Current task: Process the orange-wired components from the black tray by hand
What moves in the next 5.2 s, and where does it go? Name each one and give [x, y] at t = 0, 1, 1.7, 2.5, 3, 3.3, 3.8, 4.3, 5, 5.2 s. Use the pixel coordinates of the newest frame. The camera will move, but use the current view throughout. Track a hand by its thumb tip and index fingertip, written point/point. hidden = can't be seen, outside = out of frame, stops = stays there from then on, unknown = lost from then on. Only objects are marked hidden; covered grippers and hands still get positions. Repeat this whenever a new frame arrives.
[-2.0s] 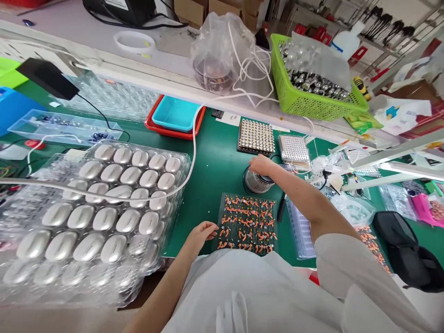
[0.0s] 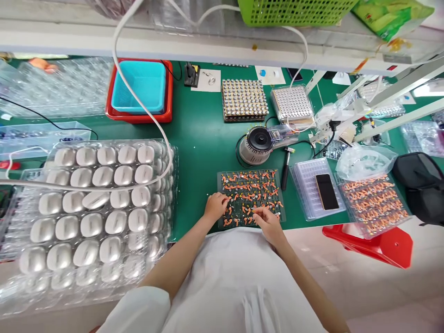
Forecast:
small orange-wired component: hidden [246, 212] [249, 216] [243, 203] [251, 209] [252, 211] [253, 212] [253, 207] stops
left hand: [228, 199]/[228, 200] [239, 213]/[240, 211] [249, 221]/[254, 211] [240, 204]/[241, 196] [250, 208]/[251, 202] [250, 209]/[252, 204] stops
right hand: [255, 214]/[254, 213] [255, 211]/[257, 200] [259, 221]/[260, 198] [258, 210]/[258, 193] [255, 212]/[256, 214] [256, 211]/[256, 213] [260, 212]/[257, 214] [257, 207]/[257, 210] [256, 204]/[257, 208] [255, 204]/[255, 207]

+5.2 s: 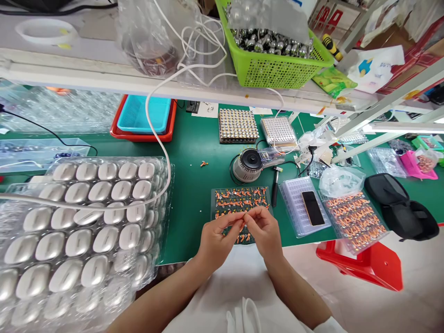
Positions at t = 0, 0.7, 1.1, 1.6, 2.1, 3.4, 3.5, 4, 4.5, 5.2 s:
small orange-wired component: [243, 218] [243, 222] [246, 220] [246, 220] [244, 229] [229, 222] [227, 219] hidden hidden hidden
small orange-wired component: [204, 164] [204, 164] [204, 164] [204, 164] [204, 164] [204, 164] [204, 164] [204, 164] [199, 162] [239, 227]
left hand: [242, 223]/[245, 215] [243, 227]/[237, 217] [243, 226]/[237, 219] [243, 225]/[247, 220] [240, 231]/[242, 230] [230, 221]/[228, 224] [225, 218]/[225, 219] [221, 231]/[218, 229] stops
right hand: [246, 215]/[247, 219] [247, 226]/[245, 223] [251, 223]/[250, 222] [251, 222]/[250, 220] [247, 231]/[246, 224] [247, 220]/[246, 221] [248, 220]/[247, 221] [222, 186]/[220, 184] [202, 163]/[200, 162] [240, 228]/[239, 229]

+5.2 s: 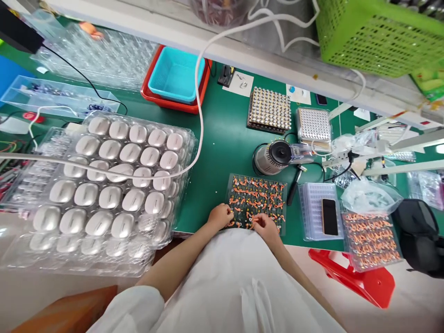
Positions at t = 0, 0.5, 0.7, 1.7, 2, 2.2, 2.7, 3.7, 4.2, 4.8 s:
small orange-wired component: hidden hidden [227, 224] [273, 245] [272, 236] [269, 229] [262, 225] [250, 199] [239, 195] [251, 194]
left hand: [232, 213]/[230, 214] [227, 213]/[224, 216] [229, 216]/[224, 219] [272, 245]/[272, 240] [271, 244]/[276, 236] [267, 234]/[270, 227] [262, 231]/[263, 221] [250, 202]/[249, 199] [239, 193]/[236, 195] [254, 193]/[249, 192]
right hand: [254, 220]/[253, 220] [241, 220]/[237, 219] [238, 216]/[234, 214] [276, 254]/[278, 247] [277, 242]/[276, 241] [275, 234]/[273, 233] [274, 228]/[271, 229] [273, 156]/[270, 153] [268, 148]/[267, 149] [274, 195]/[271, 200]

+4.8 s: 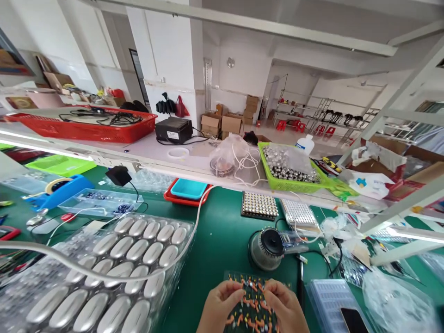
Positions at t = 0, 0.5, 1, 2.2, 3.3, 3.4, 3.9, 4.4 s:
small orange-wired component: [245, 292] [272, 332] [269, 327] [269, 326] [267, 332] stops
left hand: [246, 290]/[243, 291] [270, 331]/[268, 324] [268, 326]/[266, 315] [265, 330]/[268, 320] outside/[254, 330] outside/[255, 332] outside outside
right hand: [265, 291]/[266, 301] outside outside [272, 322]/[273, 332] outside outside outside/[271, 332] outside

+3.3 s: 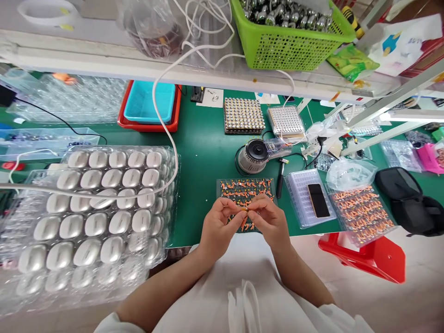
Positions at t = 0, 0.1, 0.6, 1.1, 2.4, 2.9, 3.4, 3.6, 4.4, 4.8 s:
small orange-wired component: [246, 210] [246, 209] [247, 211] [247, 210] [225, 207] [223, 212] hidden hidden hidden hidden
left hand: [245, 212]/[235, 211] [245, 212]/[235, 212] [245, 215]/[246, 212] [244, 212]/[245, 211] [221, 208]/[222, 211] [221, 208]/[223, 210] [216, 223]/[217, 218] [223, 225]/[225, 223] [233, 218]/[233, 216] [230, 215]/[231, 214]
right hand: [250, 213]/[249, 210] [250, 212]/[250, 210] [252, 212]/[249, 209] [251, 214]/[249, 210] [229, 202]/[233, 204] [226, 227]/[226, 228] [219, 226]/[222, 230] [223, 227]/[224, 230] [247, 231]/[248, 229] [258, 191]/[257, 190]

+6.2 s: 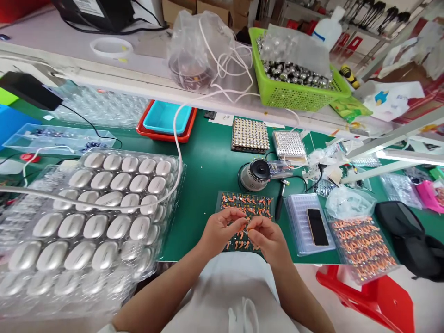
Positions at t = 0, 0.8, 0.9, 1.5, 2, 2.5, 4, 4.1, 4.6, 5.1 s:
small orange-wired component: [247, 221] [252, 234] [252, 234] [251, 232] [251, 230] [251, 225] [251, 232] [251, 233] [249, 234] [233, 237]
left hand: [246, 220]/[245, 218] [248, 238]/[252, 233] [248, 237]/[252, 233] [247, 237]/[252, 234] [246, 236]/[251, 233] [246, 237]/[248, 226] [248, 235]/[249, 235] [249, 235]/[247, 236] [249, 233]/[247, 237] [233, 233]/[237, 236]
right hand: [251, 231]/[250, 230] [255, 236]/[256, 239] [255, 235]/[256, 239] [253, 232]/[253, 236] [251, 230]/[252, 233] [252, 229]/[254, 220] [254, 236]/[253, 231] [252, 238]/[254, 232] [249, 240]/[251, 233] [233, 236]/[229, 220]

